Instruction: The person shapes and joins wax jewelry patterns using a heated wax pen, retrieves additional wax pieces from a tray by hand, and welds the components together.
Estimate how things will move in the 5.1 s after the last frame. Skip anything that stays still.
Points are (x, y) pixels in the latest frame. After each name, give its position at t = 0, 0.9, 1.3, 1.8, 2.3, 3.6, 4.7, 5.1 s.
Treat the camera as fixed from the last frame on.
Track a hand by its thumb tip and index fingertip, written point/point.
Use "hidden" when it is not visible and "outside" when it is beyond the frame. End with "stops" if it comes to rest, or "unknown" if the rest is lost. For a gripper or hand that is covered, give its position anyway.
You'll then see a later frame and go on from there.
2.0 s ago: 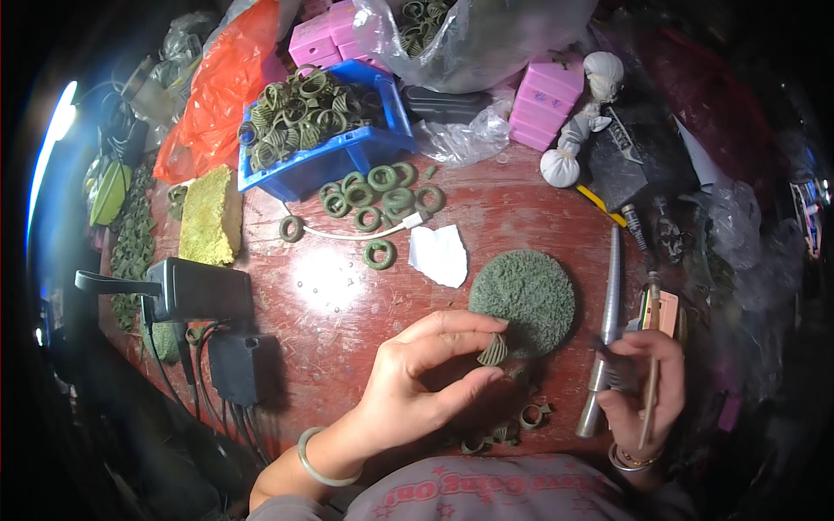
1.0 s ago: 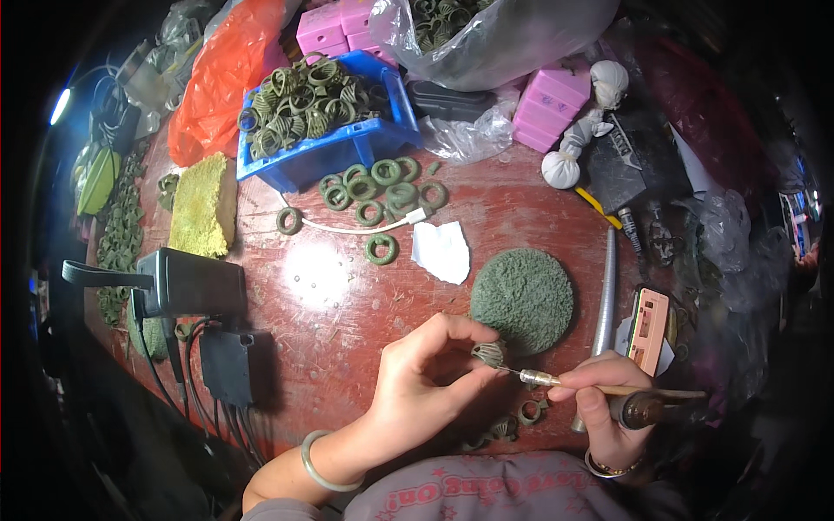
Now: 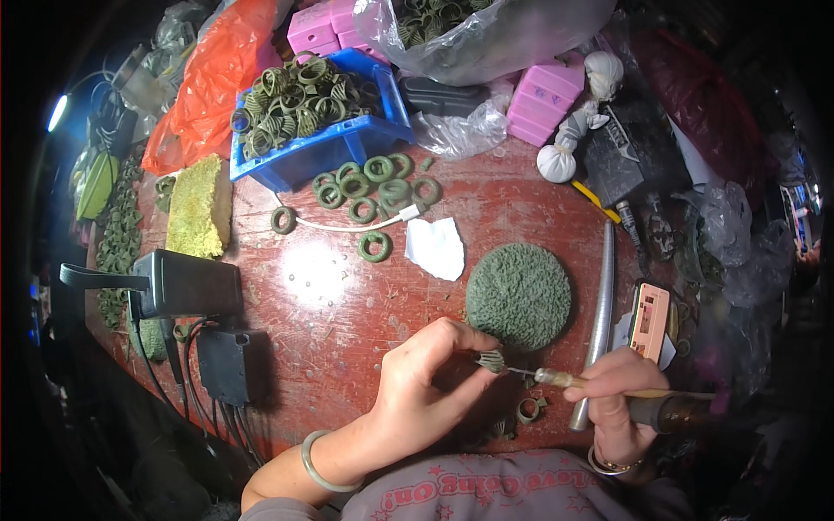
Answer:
wooden-handled craft knife: (610, 388) (602, 389) (605, 377) (598, 388) (610, 383) (599, 404) (602, 389) (609, 380)
heated wax pen: (671, 414) (645, 415) (651, 391) (632, 412) (643, 406) (639, 434) (647, 412) (644, 402)
right hand: (588, 391)/(576, 389) (562, 391)/(564, 388) (585, 379)/(573, 372) (560, 392)/(558, 385) (585, 383)/(576, 376) (567, 399)/(560, 402) (572, 391)/(567, 390) (578, 384)/(573, 381)

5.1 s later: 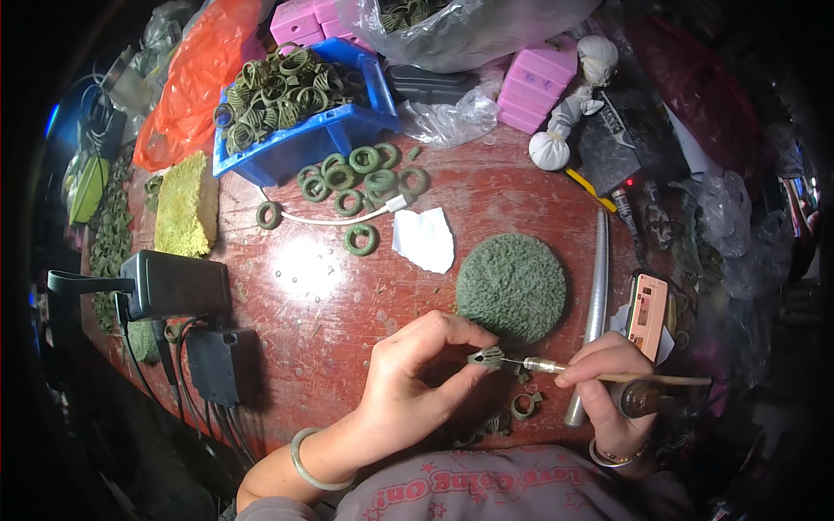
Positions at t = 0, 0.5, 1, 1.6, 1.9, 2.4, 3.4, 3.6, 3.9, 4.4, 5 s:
green ribbed wax ring: (487, 357) (488, 360) (491, 362) (491, 359) (452, 322) (442, 329) stops
wooden-handled craft knife: (605, 375) (605, 374) (607, 377) (611, 388) (596, 325) (579, 361) stops
heated wax pen: (641, 399) (639, 395) (650, 399) (665, 407) (579, 358) (544, 359) (544, 360) (542, 359) (541, 363) (549, 357) (548, 358)
left hand: (480, 366)/(484, 341) (479, 370)/(482, 343) (484, 372)/(486, 347) (471, 366)/(482, 342) (450, 336)/(442, 299) (445, 336)/(431, 306) (447, 338)/(430, 305) unknown
right hand: (573, 380)/(567, 377) (575, 376)/(569, 374) (576, 383)/(573, 380) (584, 386)/(576, 391) (557, 365)/(580, 337) (526, 380)/(557, 346) stops

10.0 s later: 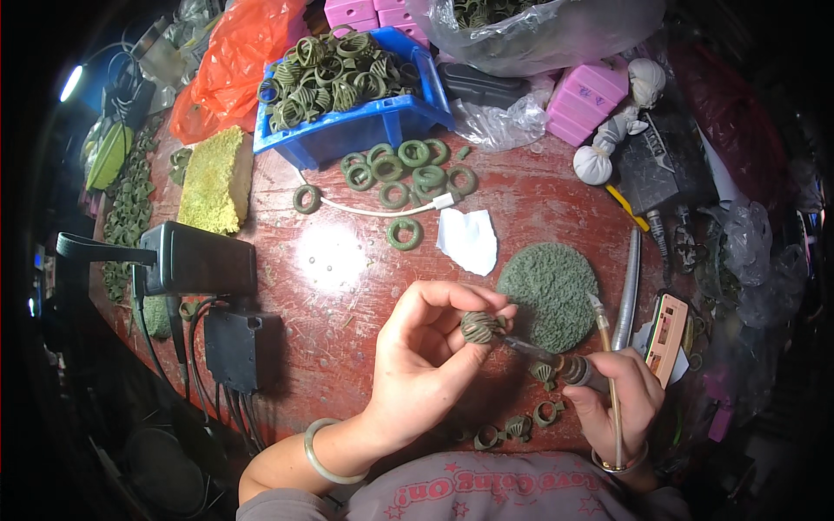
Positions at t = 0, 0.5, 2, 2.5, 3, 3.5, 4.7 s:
wooden-handled craft knife: (612, 378) (625, 373) (624, 372) (623, 372) (623, 372) (628, 370) (619, 374)
heated wax pen: (576, 370) (595, 366) (589, 359) (589, 359) (589, 360) (595, 360) (585, 364)
right hand: (557, 392)/(592, 360) (569, 386)/(602, 359) (570, 379)/(604, 353) (572, 378)/(604, 352) (572, 379)/(604, 352) (575, 377)/(610, 352) (568, 384)/(600, 357)

